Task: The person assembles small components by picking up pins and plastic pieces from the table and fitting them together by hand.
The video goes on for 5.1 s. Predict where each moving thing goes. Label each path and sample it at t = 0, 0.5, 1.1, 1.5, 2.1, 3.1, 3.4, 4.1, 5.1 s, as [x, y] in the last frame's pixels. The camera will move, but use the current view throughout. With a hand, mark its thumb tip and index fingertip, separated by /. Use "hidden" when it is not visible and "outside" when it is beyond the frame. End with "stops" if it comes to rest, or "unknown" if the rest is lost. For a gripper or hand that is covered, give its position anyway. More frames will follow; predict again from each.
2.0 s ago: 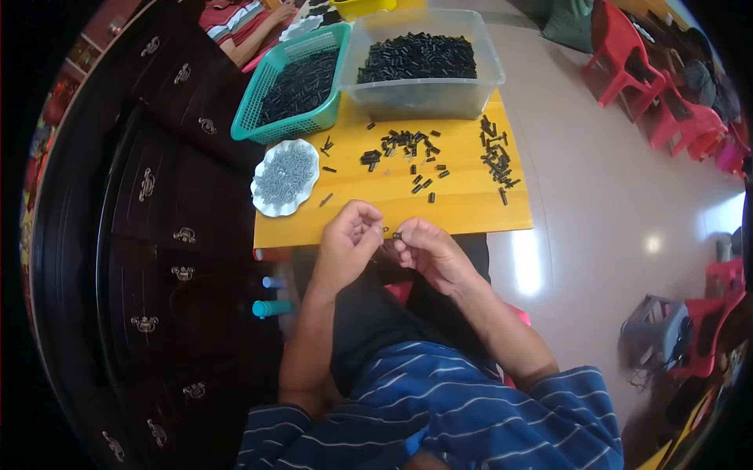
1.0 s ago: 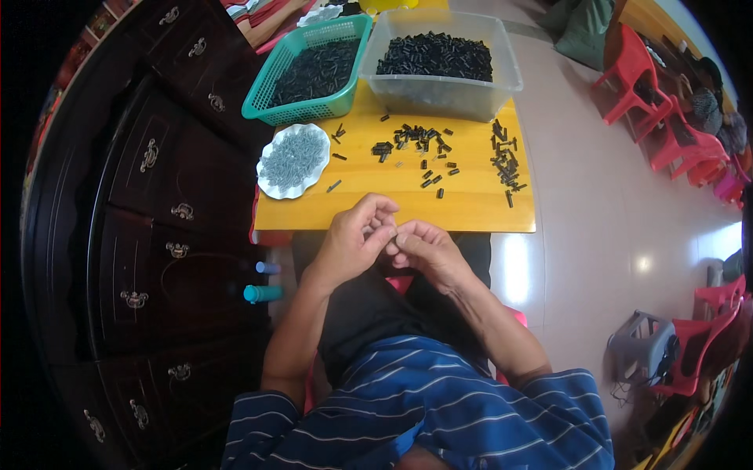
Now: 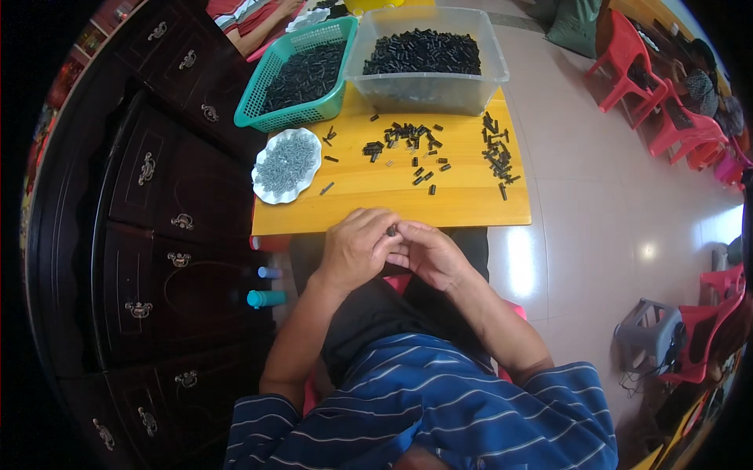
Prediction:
small black plastic sleeve: hidden hidden hidden hidden [412, 187] hidden hidden hidden [408, 214]
left hand: [395, 234]/[393, 216] [395, 242]/[398, 223] [308, 153]/[310, 140] [398, 199]/[399, 184] [408, 189]/[405, 184] [411, 165]/[409, 156] [422, 152]/[425, 138] [416, 146]/[421, 137] [397, 206]/[400, 202]
right hand: [405, 221]/[390, 222] [400, 226]/[388, 230] [383, 261]/[384, 259] [382, 273]/[388, 272] [391, 240]/[395, 246] [439, 194]/[432, 195] [425, 199]/[421, 196] [425, 203]/[418, 203] [413, 212]/[405, 207]

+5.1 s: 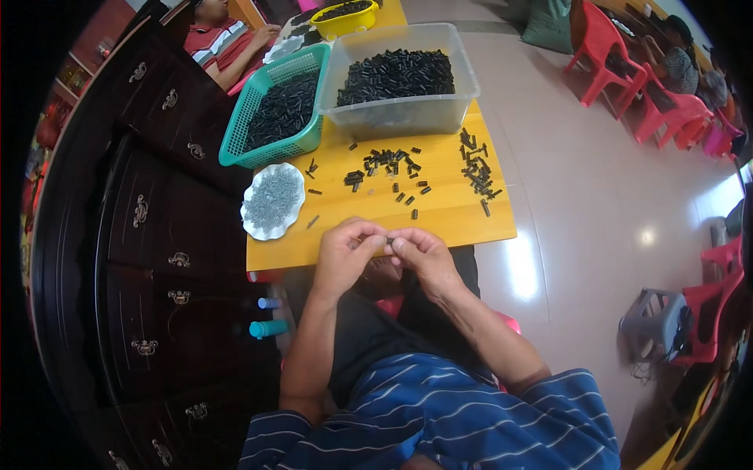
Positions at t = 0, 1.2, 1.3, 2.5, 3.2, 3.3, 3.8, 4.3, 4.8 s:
small black plastic sleeve: [391, 241] [386, 245] [386, 245] [386, 246] [383, 249] [382, 250] [380, 253] [378, 256] [375, 259]
thin black pin: hidden hidden hidden hidden [355, 217] [363, 231] [371, 251] [372, 257] [371, 260]
left hand: [379, 234]/[382, 230] [363, 211]/[361, 203] [364, 209]/[362, 201] [372, 158]/[372, 147] [352, 214]/[355, 210] [356, 230]/[357, 223] [364, 252]/[364, 246] [366, 258]/[365, 252] [365, 258]/[366, 254]

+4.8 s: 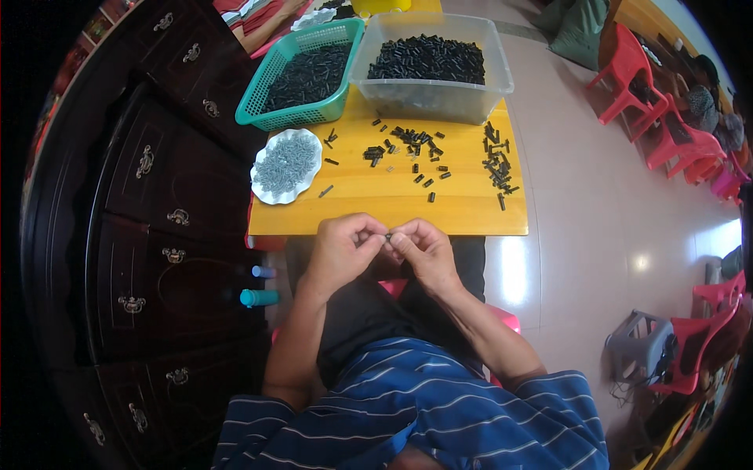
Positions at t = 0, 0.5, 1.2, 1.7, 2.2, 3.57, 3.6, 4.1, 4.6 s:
thin black pin: [385, 236] [382, 229] [387, 234] [387, 225] [386, 227] [389, 221] [389, 221] [391, 227] hidden
left hand: [378, 233]/[380, 229] [378, 234]/[382, 218] [378, 229]/[382, 228] [381, 225]/[384, 217] [381, 225]/[379, 221] [384, 224]/[383, 211] [386, 225]/[384, 209] [392, 239]/[393, 214] [397, 242]/[399, 226]

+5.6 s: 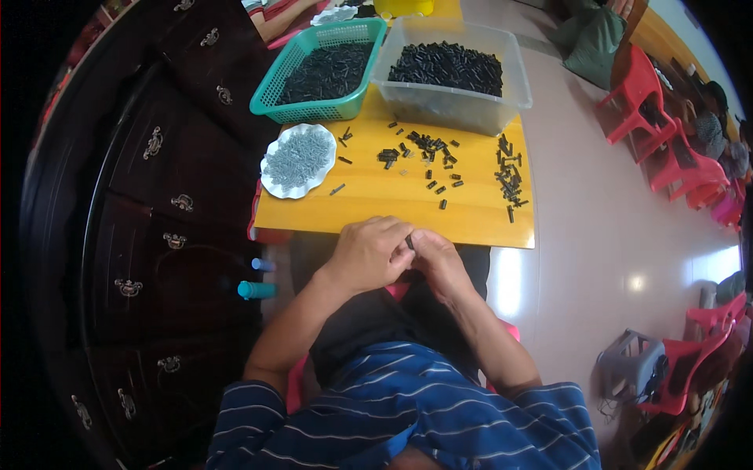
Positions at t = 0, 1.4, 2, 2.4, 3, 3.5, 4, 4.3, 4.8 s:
small black plastic sleeve: [399, 130] [399, 130] [399, 130] [399, 130] [399, 130] [399, 130] [399, 130] [401, 129] [403, 169]
left hand: [408, 246]/[412, 229] [425, 229]/[433, 237] [400, 145]/[399, 143] [397, 127]/[394, 123] [384, 120]/[381, 119] [393, 124]/[386, 120] [387, 122]/[384, 118] [392, 125]/[396, 121] [390, 127]/[390, 125]
right hand: [417, 228]/[403, 240] [391, 278]/[418, 288] [398, 257]/[428, 272] [393, 259]/[423, 274] [397, 255]/[427, 272] [404, 248]/[417, 265] [410, 248]/[415, 260] stops

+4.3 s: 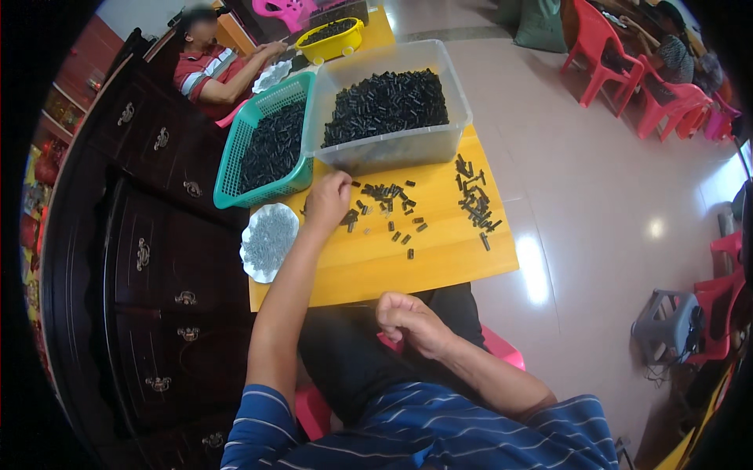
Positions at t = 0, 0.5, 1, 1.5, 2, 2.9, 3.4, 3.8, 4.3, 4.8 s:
small black plastic sleeve: [355, 183] [364, 229] [376, 290] [379, 304] [384, 308] [386, 298] [387, 293] stops
left hand: [344, 183]/[347, 177] [342, 187]/[343, 184] [369, 292]/[369, 285] [371, 308]/[369, 302] [376, 311]/[376, 304] [374, 301]/[373, 294] [363, 280]/[361, 275] [390, 239]/[386, 232] [404, 220]/[402, 216] [364, 242]/[363, 238]
right hand: [381, 314]/[388, 320] [384, 315]/[391, 322] [400, 293]/[403, 299] [406, 306]/[406, 308] [416, 299]/[419, 301] [387, 293]/[387, 295] [395, 288]/[392, 286] [397, 283]/[394, 281] [399, 283]/[396, 281] [394, 287]/[391, 287]

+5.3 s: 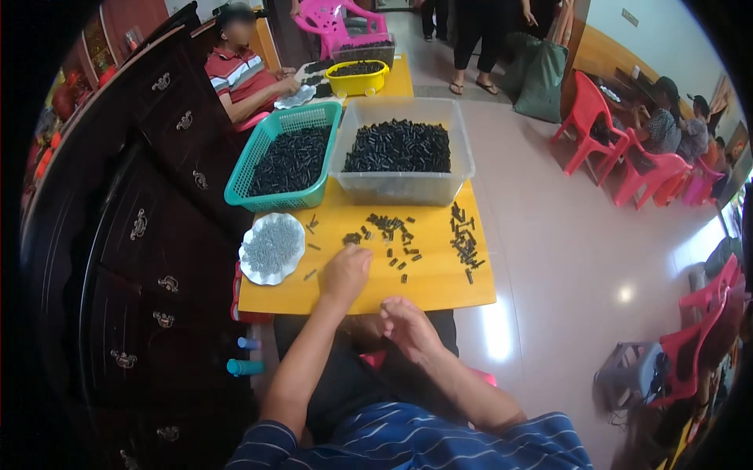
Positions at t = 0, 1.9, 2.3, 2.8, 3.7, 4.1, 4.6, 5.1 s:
small black plastic sleeve: [384, 305] [364, 324] [364, 319] [365, 319] [369, 320] [349, 319] stops
left hand: [370, 255]/[369, 252] [354, 324]/[352, 321] [350, 319]/[350, 315] [352, 318]/[351, 315] [355, 320]/[354, 317] [340, 317]/[340, 318] [336, 311]/[336, 310] [339, 310]/[338, 310]
right hand: [391, 302]/[388, 301] [369, 319]/[367, 325] [372, 317]/[366, 314] [371, 321]/[368, 314] [374, 317]/[370, 317] [357, 322]/[352, 317] [359, 317]/[357, 306] [357, 319]/[357, 313]

